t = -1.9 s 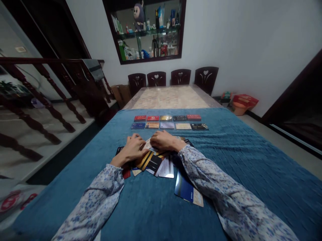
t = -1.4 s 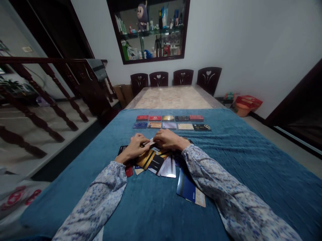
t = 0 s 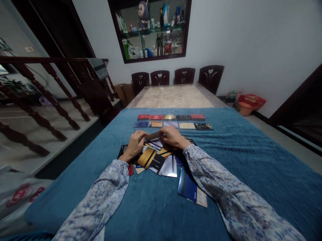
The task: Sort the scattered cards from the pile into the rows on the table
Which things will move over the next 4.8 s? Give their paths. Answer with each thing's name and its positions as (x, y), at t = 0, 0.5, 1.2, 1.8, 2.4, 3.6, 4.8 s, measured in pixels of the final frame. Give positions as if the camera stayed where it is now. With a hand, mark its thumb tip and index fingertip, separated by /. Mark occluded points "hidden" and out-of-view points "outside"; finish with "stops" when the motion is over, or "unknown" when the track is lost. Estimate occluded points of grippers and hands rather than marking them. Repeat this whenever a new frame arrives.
cream card: (152, 136) (153, 135) (152, 135) (152, 133) (156, 131) (187, 122) (189, 123)
left hand: (144, 137)/(148, 137) (143, 136)/(148, 135) (145, 139)/(148, 132) (145, 136)/(147, 130) (150, 138)/(152, 127) (177, 128)/(179, 125) (180, 129)/(179, 128)
right hand: (161, 135)/(161, 136) (161, 134)/(159, 135) (163, 135)/(156, 131) (161, 135)/(155, 128) (164, 133)/(160, 129) (192, 127)/(190, 126) (194, 127)/(191, 128)

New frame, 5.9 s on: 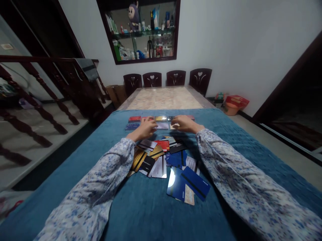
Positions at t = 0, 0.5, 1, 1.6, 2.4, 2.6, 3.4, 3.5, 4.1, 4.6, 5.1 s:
pale lavender card: (148, 144) (148, 144) (145, 146) (146, 144) (146, 140) (146, 138) (147, 136) (148, 136) (147, 136) (152, 133) (158, 126)
left hand: (154, 130)/(158, 129) (140, 141)/(145, 140) (140, 145)/(147, 144) (138, 144)/(145, 143) (140, 140)/(145, 136) (140, 139)/(145, 134) (140, 139)/(143, 132) (142, 140)/(143, 132) (143, 143)/(145, 134) (146, 139)/(149, 133) (152, 132)/(155, 128)
right hand: (175, 127)/(171, 127) (161, 132)/(159, 134) (151, 150)/(152, 146) (153, 147)/(153, 147) (155, 138)/(150, 135) (156, 138)/(151, 133) (157, 139)/(150, 131) (156, 139)/(150, 131) (156, 140)/(154, 134) (161, 137)/(160, 132) (166, 130)/(165, 129)

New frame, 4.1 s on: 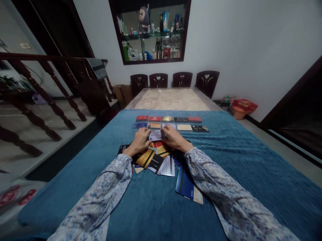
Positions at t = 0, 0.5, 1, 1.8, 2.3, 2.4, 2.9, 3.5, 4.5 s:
pale lavender card: (155, 135) (161, 132) (166, 126) (167, 124) stops
left hand: (150, 141)/(152, 132) (154, 138)/(156, 132) (160, 132)/(162, 128) (162, 130)/(163, 127) (162, 130)/(163, 128) (162, 130)/(164, 128) (163, 130)/(166, 124) (155, 126)/(157, 126) (143, 143)/(145, 146)
right hand: (163, 139)/(161, 133) (168, 136)/(167, 132) (173, 130)/(172, 128) (174, 129)/(173, 127) (175, 129)/(172, 127) (175, 129)/(172, 127) (174, 130)/(171, 124) (172, 125)/(170, 126) (152, 153)/(147, 154)

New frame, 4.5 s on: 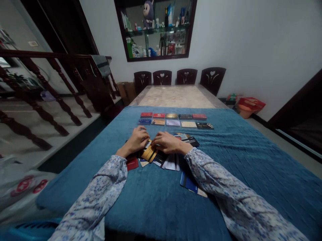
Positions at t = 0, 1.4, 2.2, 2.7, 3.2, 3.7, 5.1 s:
gold card with black stripe: (149, 152) (156, 140) (155, 135) (156, 134) (156, 132) (157, 131) (164, 122)
left hand: (148, 139)/(150, 141) (152, 145)/(152, 147) (148, 134)/(154, 134) (148, 137)/(156, 130) (149, 135)/(152, 129) (150, 136)/(154, 128) (158, 127)/(161, 121)
right hand: (157, 148)/(152, 149) (162, 144)/(159, 143) (165, 135)/(161, 130) (165, 136)/(160, 130) (165, 135)/(160, 128) (165, 134)/(160, 127) (173, 126)/(169, 123)

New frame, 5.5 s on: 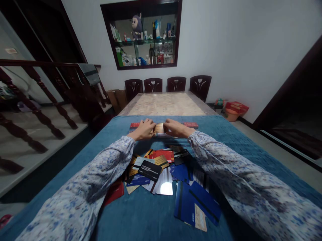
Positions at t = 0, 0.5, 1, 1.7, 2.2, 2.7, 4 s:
left hand: (154, 134)/(156, 128) (157, 129)/(158, 126) (156, 128)/(158, 127) (157, 129)/(158, 127) (157, 129)/(158, 128) (155, 129)/(159, 128) (153, 126)/(156, 127)
right hand: (168, 132)/(165, 130) (169, 128)/(167, 126) (168, 128)/(166, 126) (170, 128)/(166, 126) (169, 128)/(165, 125) (170, 128)/(165, 126) (165, 122)/(164, 125)

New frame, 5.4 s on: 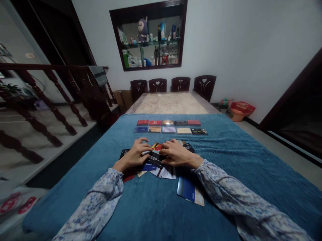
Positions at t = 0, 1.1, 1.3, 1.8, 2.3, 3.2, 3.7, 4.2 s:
black card with white text: (156, 159) (157, 156) (157, 155) (157, 149) (157, 148) stops
left hand: (149, 155)/(154, 154) (151, 159)/(155, 158) (150, 153)/(155, 153) (148, 150)/(154, 148) (149, 150)/(154, 148) (155, 150)/(158, 149) (149, 150)/(152, 147) (149, 148)/(153, 141)
right hand: (162, 163)/(161, 157) (165, 160)/(163, 160) (165, 153)/(163, 154) (167, 151)/(164, 149) (166, 148)/(164, 147) (161, 148)/(156, 148) (168, 146)/(162, 144) (167, 146)/(160, 143)

